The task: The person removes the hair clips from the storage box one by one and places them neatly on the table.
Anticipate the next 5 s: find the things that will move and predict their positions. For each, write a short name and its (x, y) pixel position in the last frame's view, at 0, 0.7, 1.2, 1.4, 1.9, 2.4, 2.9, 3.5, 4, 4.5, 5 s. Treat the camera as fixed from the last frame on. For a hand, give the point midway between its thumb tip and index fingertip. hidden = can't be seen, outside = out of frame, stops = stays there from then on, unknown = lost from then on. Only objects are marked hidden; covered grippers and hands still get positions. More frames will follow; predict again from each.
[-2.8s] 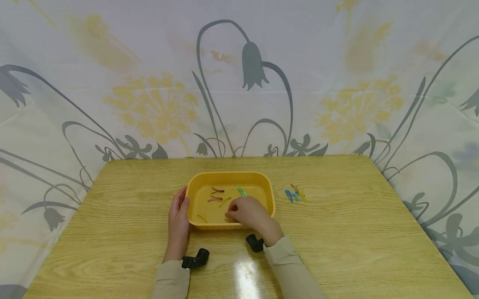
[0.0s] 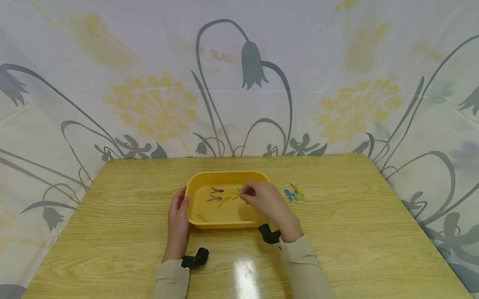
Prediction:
orange hair clip: (236, 197) (251, 190) (260, 188) (263, 187) (269, 186) (276, 184) (280, 185) (296, 183) (300, 183) (303, 185) (305, 186)
right hand: (243, 197) (256, 187) (264, 185) (268, 184) (274, 183) (281, 182) (286, 182) (301, 178) (306, 180) (309, 183) (312, 187)

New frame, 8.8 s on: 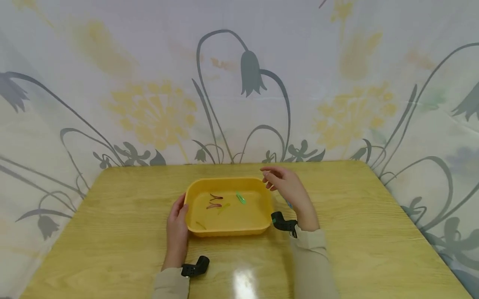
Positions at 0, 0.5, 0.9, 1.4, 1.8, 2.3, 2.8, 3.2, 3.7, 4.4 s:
green hair clip: (240, 199) (240, 199) (240, 199) (240, 199) (241, 200) (239, 203) (245, 191) (246, 188) (245, 189) (250, 187)
right hand: (263, 172) (244, 175) (239, 181) (237, 191) (240, 197) (242, 197) (245, 185) (249, 181) (249, 185) (258, 184)

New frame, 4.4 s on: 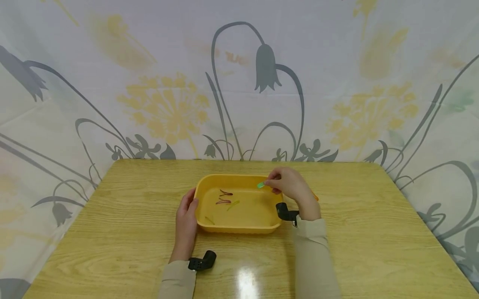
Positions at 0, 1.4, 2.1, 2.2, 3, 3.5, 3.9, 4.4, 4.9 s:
green hair clip: (261, 185) (279, 180) (288, 182) (290, 183) (290, 191) (292, 194) (292, 192) stops
right hand: (268, 183) (284, 177) (294, 179) (295, 181) (297, 189) stops

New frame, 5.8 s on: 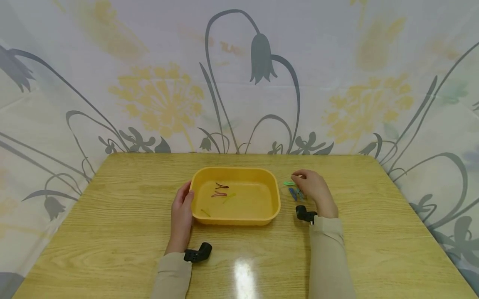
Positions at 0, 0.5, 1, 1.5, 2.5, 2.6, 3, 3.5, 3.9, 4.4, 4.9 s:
right hand: (292, 174) (284, 166) (266, 165) (250, 169) (219, 192) (216, 196) (211, 207) (210, 210) (213, 215) stops

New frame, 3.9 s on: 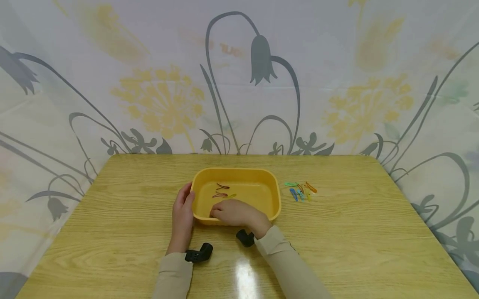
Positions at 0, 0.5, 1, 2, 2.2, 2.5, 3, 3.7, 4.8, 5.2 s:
yellow hair clip: (209, 215) (209, 214) (207, 212) (237, 192) (240, 189) (244, 188) (260, 181) (288, 180) (303, 185) (306, 187)
right hand: (214, 215) (213, 215) (210, 215) (242, 190) (247, 190) (250, 188) (266, 183) (293, 175) (311, 183) (311, 185)

